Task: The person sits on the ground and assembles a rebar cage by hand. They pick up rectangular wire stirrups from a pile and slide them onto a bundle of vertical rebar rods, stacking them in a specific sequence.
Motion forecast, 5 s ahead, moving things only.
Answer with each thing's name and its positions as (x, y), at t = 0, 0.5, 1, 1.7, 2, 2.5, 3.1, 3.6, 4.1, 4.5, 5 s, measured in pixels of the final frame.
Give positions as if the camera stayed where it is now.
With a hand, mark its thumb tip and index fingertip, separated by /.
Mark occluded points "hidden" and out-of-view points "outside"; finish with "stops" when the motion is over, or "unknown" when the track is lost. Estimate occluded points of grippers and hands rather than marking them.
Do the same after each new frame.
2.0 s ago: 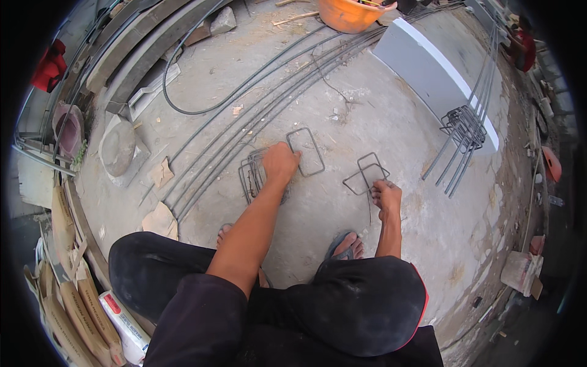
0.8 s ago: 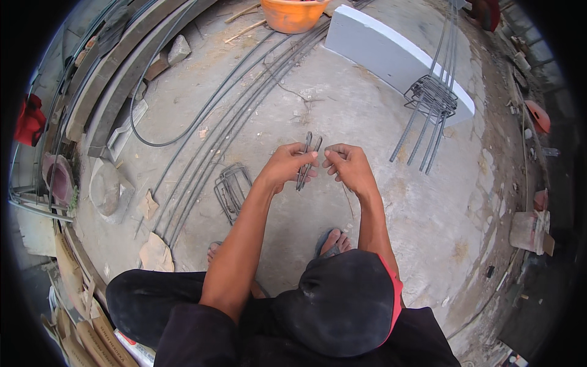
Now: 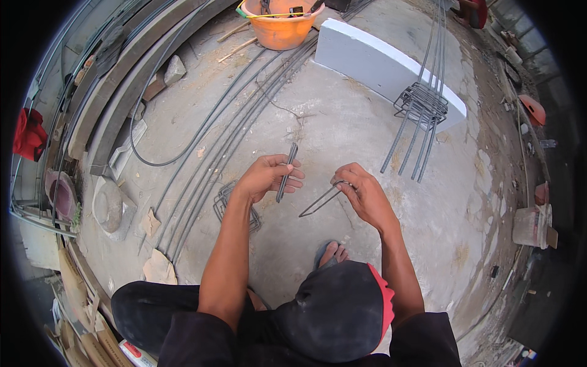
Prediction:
rectangular wire stirrup: (287, 172) (312, 174) (394, 185) (413, 164) (408, 160) (412, 142) stops
left hand: (293, 165)/(299, 165) (316, 156)/(319, 157) (398, 177)/(398, 175) (380, 155)/(369, 153) (402, 147)/(384, 146) (303, 213)/(302, 187) (303, 289)/(289, 282) (391, 358)/(371, 348) (555, 186)/(544, 185) (474, 128)/(459, 144) (418, 136)/(403, 148)
right hand: (341, 186)/(340, 179) (330, 201)/(338, 184) (409, 200)/(416, 192) (418, 200)/(424, 191) (428, 173)/(423, 169) (446, 241)/(436, 212) (449, 304)/(441, 286) (524, 286)/(523, 251) (543, 221)/(535, 198) (491, 81)/(485, 80) (440, 100)/(429, 96)

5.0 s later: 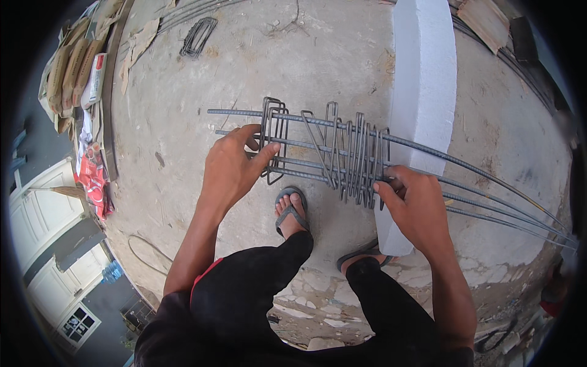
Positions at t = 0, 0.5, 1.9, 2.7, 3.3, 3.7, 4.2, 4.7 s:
bundle of rebar rods: (440, 182) (440, 182) (440, 182) (438, 195) (434, 207) (436, 218) (438, 232) (447, 242)
white rectangular block: (420, 119) (420, 119) (420, 119) (420, 126) (420, 145) (424, 135) (430, 133) (431, 142)
left hand: (274, 145)/(257, 130) (318, 153)/(311, 143) (281, 143)/(297, 140) unknown
right hand: (379, 189)/(389, 171) (369, 183)/(375, 174) (463, 156)/(466, 154) (411, 88)/(454, 52) (414, 244)/(475, 237) (370, 242)/(436, 218) (389, 244)/(441, 218) (466, 110)/(500, 92)

